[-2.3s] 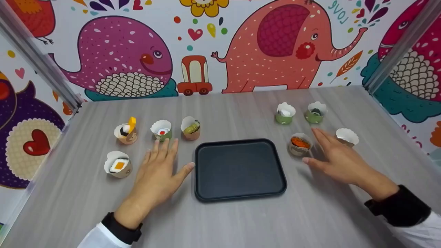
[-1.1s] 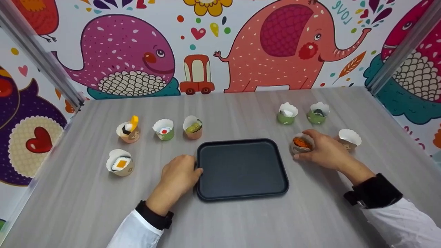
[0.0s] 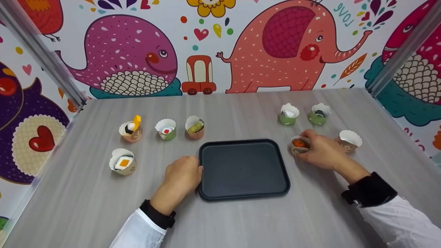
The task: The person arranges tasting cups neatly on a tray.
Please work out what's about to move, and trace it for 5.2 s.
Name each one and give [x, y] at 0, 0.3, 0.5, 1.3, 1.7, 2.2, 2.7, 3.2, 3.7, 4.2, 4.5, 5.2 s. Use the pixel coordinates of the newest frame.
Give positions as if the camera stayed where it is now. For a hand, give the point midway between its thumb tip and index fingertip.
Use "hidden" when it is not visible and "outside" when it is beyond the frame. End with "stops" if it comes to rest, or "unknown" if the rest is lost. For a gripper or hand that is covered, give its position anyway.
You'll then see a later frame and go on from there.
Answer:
brown paper cup with orange roe sushi: [300, 145] [299, 145] [295, 143] [259, 141] [237, 148] [217, 148] [209, 149] stops
right hand: [298, 150] [297, 150] [293, 147] [256, 147] [236, 153] [216, 154] [208, 155] [208, 152] [209, 149] [235, 137] [258, 141] [304, 136]

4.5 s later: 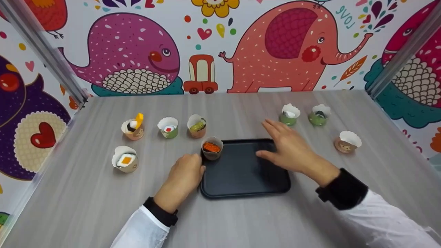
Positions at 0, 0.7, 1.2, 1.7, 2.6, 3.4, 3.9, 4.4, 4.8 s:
brown paper cup with white sushi: [347, 142] [347, 142] [347, 142] [347, 142] [346, 141] [346, 137] [337, 131] [318, 129] [293, 130]
right hand: [260, 140] [305, 136] [336, 131] [340, 136] [342, 140] [342, 139] [331, 135] [313, 132] [289, 134]

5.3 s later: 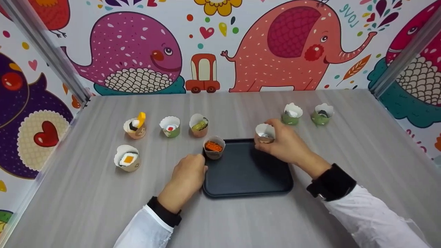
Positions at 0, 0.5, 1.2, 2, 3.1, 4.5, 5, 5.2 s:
brown paper cup with white sushi: [265, 134] [242, 141] [234, 146] stops
green paper cup with dark sushi: [322, 114] [322, 114] [322, 114] [322, 114] [322, 114] [323, 110] [318, 108] [314, 108]
right hand: [261, 139] [238, 145] [234, 149] [267, 133] [322, 110] [320, 112] [314, 110] [309, 111]

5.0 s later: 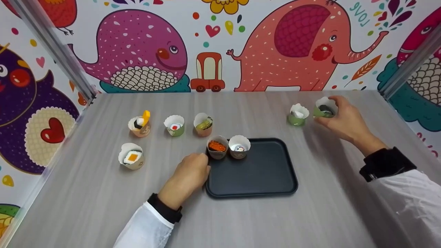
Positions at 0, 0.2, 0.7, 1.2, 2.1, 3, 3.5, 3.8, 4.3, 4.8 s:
green paper cup with dark sushi: [325, 109] [321, 109] [297, 119] [278, 129] [262, 142] [260, 146] stops
right hand: [321, 111] [316, 112] [293, 122] [274, 132] [260, 145] [260, 149] [275, 131] [284, 121] [296, 107] [296, 112]

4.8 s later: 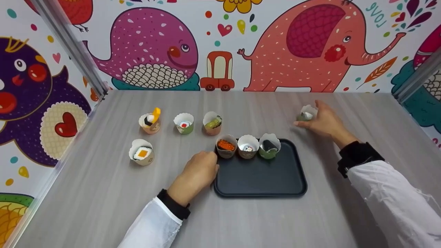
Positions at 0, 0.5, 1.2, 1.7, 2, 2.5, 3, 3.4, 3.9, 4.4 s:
green paper cup with white sushi: [307, 115] [308, 116] [307, 116] [311, 111] [312, 110] [306, 119] [298, 132] [294, 140] [292, 145] [291, 146]
right hand: [306, 114] [308, 121] [306, 120] [309, 116] [310, 114] [303, 123] [296, 136] [291, 144] [288, 149] [287, 150]

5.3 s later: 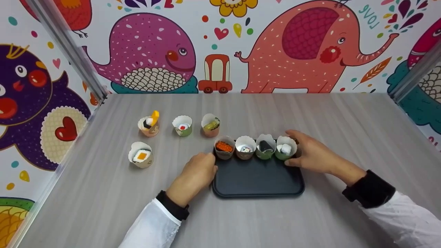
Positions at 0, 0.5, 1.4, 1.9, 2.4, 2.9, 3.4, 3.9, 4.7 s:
tan paper cup with square orange-centered sushi: [141, 155] [141, 155] [141, 155] [141, 155] [141, 155] [141, 155] [141, 155] [142, 153] [149, 150]
left hand: [213, 171] [213, 171] [214, 170] [214, 171] [205, 163] [170, 144] [140, 149] [145, 155] [150, 155]
right hand: [286, 150] [297, 159] [300, 173] stops

